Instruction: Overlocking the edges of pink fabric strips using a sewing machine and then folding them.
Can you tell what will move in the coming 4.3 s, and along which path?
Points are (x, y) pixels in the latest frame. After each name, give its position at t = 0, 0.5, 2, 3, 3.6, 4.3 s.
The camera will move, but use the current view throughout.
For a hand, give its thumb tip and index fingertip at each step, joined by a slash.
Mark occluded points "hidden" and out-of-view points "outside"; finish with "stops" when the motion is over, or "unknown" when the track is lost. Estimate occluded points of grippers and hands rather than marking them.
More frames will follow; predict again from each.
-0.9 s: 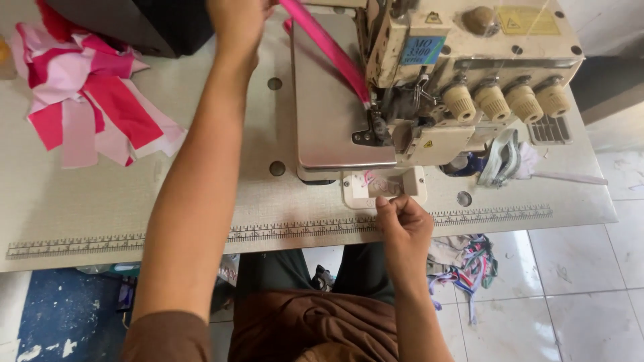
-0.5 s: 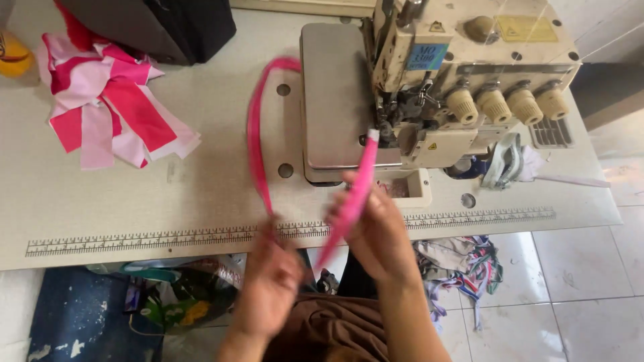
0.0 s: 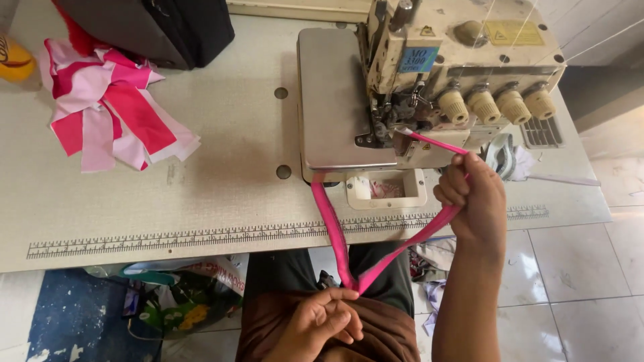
long hot pink fabric strip: (354, 284) (374, 286) (343, 220) (367, 213) (330, 191) (349, 163)
left hand: (350, 315)/(360, 303) (396, 241)/(402, 233) (440, 288)/(431, 248) (363, 197)/(380, 189) (295, 158)/(313, 129) (309, 116)/(315, 96)
right hand: (469, 156)/(453, 167) (394, 251)/(405, 279) (457, 267)/(453, 246) (374, 243)/(371, 218) (362, 235)/(366, 240) (397, 193)/(399, 192)

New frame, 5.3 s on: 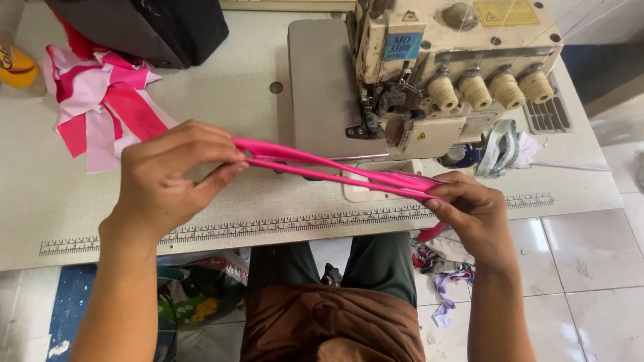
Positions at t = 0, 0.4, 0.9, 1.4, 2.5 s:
long hot pink fabric strip: (337, 169) (330, 209) (345, 213) (327, 262) (285, 207)
left hand: (249, 170)/(243, 163) (254, 206)/(259, 197) (247, 215)/(252, 209) (278, 232)/(320, 240) (232, 172)/(239, 161)
right hand: (428, 204)/(426, 199) (407, 243)/(408, 234) (437, 227)/(441, 229) (376, 277)/(371, 267) (350, 262)/(346, 267)

